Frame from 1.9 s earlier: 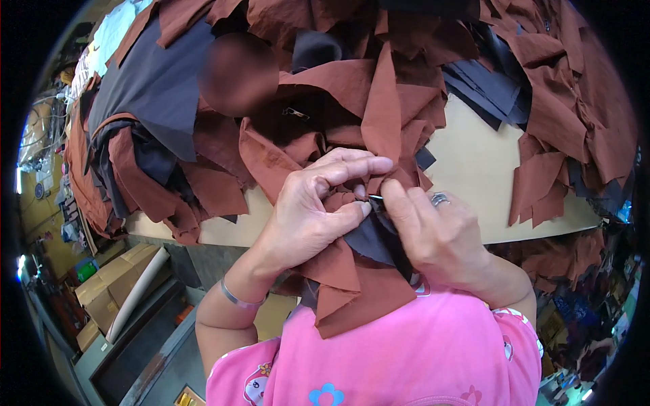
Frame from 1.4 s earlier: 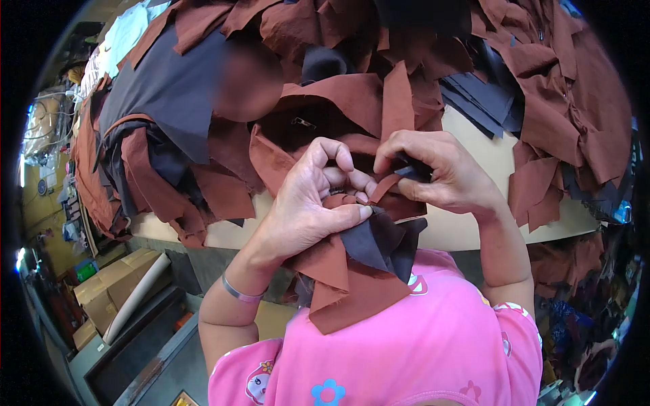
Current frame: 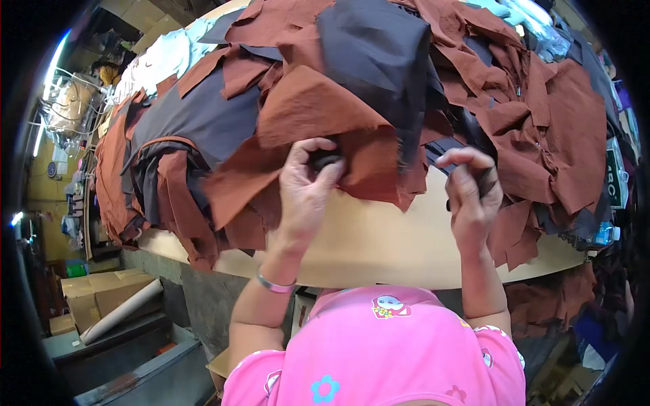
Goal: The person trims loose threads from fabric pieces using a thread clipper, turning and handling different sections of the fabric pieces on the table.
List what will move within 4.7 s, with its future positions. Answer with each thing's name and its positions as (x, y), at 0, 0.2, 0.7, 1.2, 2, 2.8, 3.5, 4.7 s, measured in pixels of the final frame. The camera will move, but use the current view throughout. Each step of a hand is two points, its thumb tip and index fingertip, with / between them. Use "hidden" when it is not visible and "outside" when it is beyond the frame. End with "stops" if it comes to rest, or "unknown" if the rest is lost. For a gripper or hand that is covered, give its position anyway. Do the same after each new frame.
black thread clipper: (451, 199) (422, 207) (405, 273) (412, 246) (421, 199) (393, 190) (373, 210) (393, 238)
rust and navy zippered fabric piece: (340, 112) (357, 108) (353, 123) (367, 119) (359, 130) (349, 147) (352, 142) (359, 176)
left hand: (337, 163)/(328, 145) (357, 162)/(357, 151) (363, 172)/(360, 149) (385, 192)/(387, 176) (382, 200)/(377, 156) (344, 208)/(342, 210) (336, 227)/(346, 222) (379, 236)/(383, 208)
right hand: (452, 173)/(450, 157) (393, 199)/(416, 149) (399, 269)/(374, 251) (408, 137)/(439, 89) (400, 205)/(394, 174) (388, 189)/(375, 175) (370, 208)/(361, 191) (406, 249)/(402, 222)

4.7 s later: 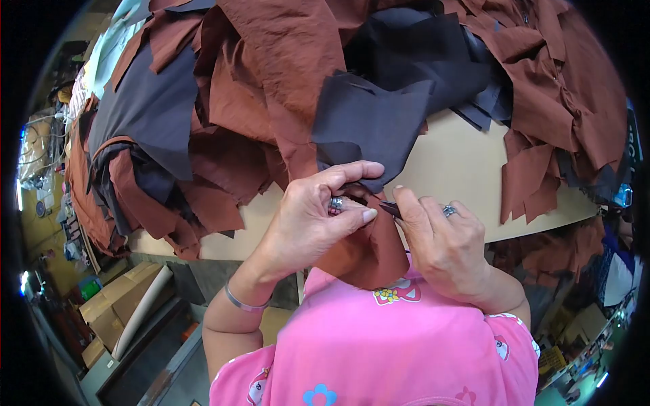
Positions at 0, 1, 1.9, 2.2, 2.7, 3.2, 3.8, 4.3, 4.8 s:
black thread clipper: (393, 210) (388, 203) (387, 205) (391, 204) (379, 195) (391, 161) (382, 153) (459, 214) (527, 88)
rust and navy zippered fabric piece: (330, 127) (335, 126) (337, 123) (336, 118) (308, 113) (324, 101) (382, 93) (364, 332) (206, 362)
left hand: (371, 213)/(374, 168) (378, 214)/(382, 172) (375, 215)/(382, 174) (367, 208)/(365, 163) (387, 220)/(404, 199) (310, 126)/(324, 105) (298, 75)/(307, 55) (320, 287)/(358, 283) (174, 77)/(142, 66)
right hand: (411, 222)/(403, 186) (403, 219)/(402, 187) (400, 222)/(400, 190) (400, 217)/(400, 187) (366, 194)/(351, 149) (401, 165)/(403, 133) (376, 162)/(389, 110) (396, 271)/(378, 164) (475, 96)/(472, 30)

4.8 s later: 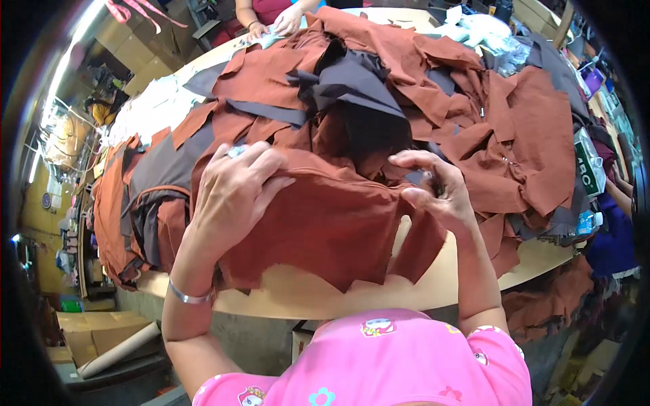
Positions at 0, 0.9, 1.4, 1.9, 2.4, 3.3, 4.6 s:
black thread clipper: (428, 183) (495, 219) (508, 203) (508, 166) (506, 149) hidden hidden
rust and navy zippered fabric piece: (325, 218) (377, 223) (412, 230) (594, 127) (521, 163) (505, 134) (518, 158)
left hand: (286, 180)/(277, 171) (268, 179)/(262, 164) (281, 190)/(279, 199) (322, 233)/(322, 233) (323, 239)/(323, 234) (325, 152)/(319, 129) (346, 113)/(354, 91)
right hand: (400, 194)/(399, 162) (483, 259)/(450, 229) (495, 237)/(472, 205) unknown

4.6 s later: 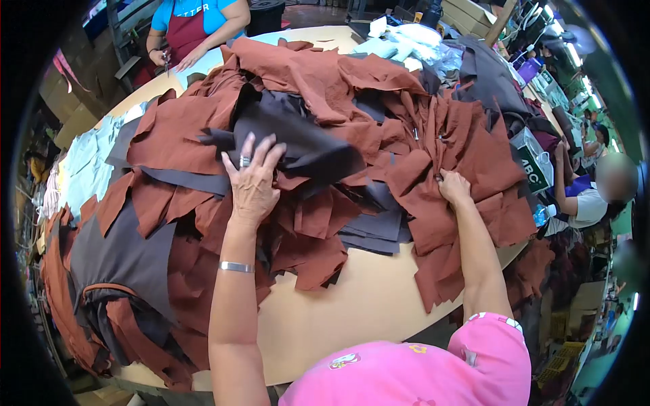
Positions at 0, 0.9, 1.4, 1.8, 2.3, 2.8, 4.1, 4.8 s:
black thread clipper: hidden hidden (318, 93) (328, 87) (319, 112) (314, 113) (336, 114) (330, 169)
rust and navy zippered fabric piece: (300, 122) (290, 124) (284, 121) (286, 125) (282, 139) (283, 144) (288, 160) (280, 159)
left hand: (273, 174)/(278, 147) (286, 188)/(277, 173) (264, 192)/(261, 183) (252, 206)/(249, 199) (259, 219)/(256, 207) (259, 222)/(255, 209) (243, 230)/(249, 221) (260, 212)/(262, 203)
right hand: (441, 176)/(443, 170) (291, 106)/(301, 103) (301, 88)/(304, 96) (310, 86)/(315, 102) (302, 115)/(307, 121) (296, 111)/(300, 115) (313, 113)/(312, 119) (289, 228)/(300, 165)

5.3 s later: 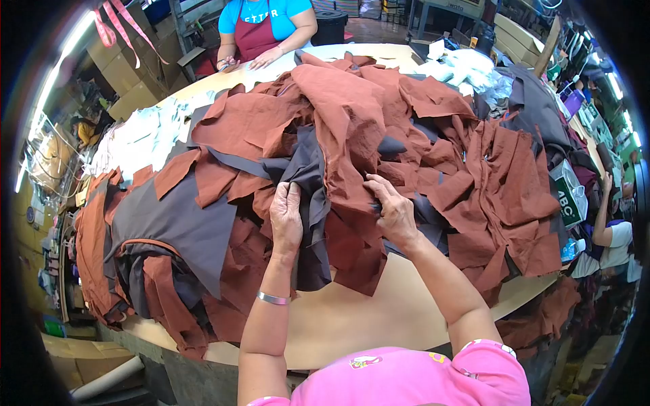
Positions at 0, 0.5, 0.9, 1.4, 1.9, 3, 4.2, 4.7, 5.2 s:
black thread clipper: (377, 206) (415, 175) (407, 176) (384, 254) (378, 309) (386, 226) (395, 288) (384, 305) (373, 305)
rust and navy zippered fabric piece: (340, 167) (333, 172) (330, 175) (322, 200) (341, 222) (308, 245) (334, 259) stops
left hand: (294, 184)/(299, 195) (273, 180)/(271, 190) (271, 185)/(265, 189) (310, 227)/(315, 217) (332, 246)/(340, 249) (335, 294)/(336, 278) (359, 300)/(360, 290) (360, 301)/(362, 285) (363, 305)/(365, 287)
right hand: (379, 206)/(369, 185) (398, 166)/(392, 166) (386, 169)/(382, 170) (362, 257)/(363, 256) (355, 316)/(352, 311) (382, 229)/(376, 213) (387, 282)/(379, 279) (377, 314)/(371, 287) (380, 313)/(374, 292)

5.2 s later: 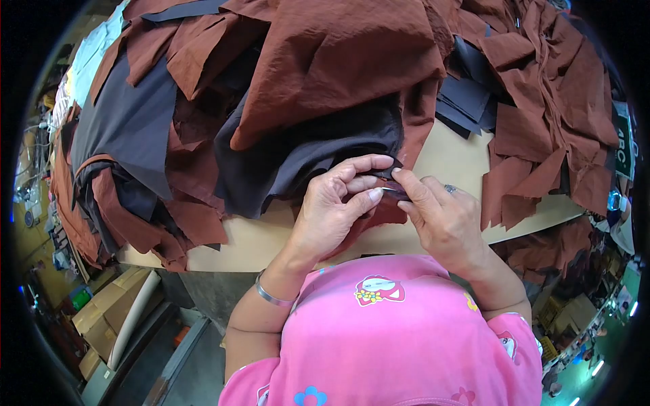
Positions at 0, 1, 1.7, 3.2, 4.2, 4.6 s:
black thread clipper: (397, 193) (397, 192) (394, 193) (470, 180) (426, 133) (440, 221)
rust and navy zippered fabric piece: (335, 112) (338, 114) (339, 117) (211, 82) (298, 219) (279, 228)
left hand: (380, 191)/(385, 159) (391, 198)/(390, 160) (389, 201)/(384, 163) (95, 229)/(73, 224) (295, 242)/(318, 237) (269, 240)/(293, 240)
right hand: (407, 207)/(401, 170) (414, 206)/(405, 167) (412, 211)/(402, 174) (424, 169)/(452, 152) (405, 142)/(361, 109) (387, 244)/(348, 234)

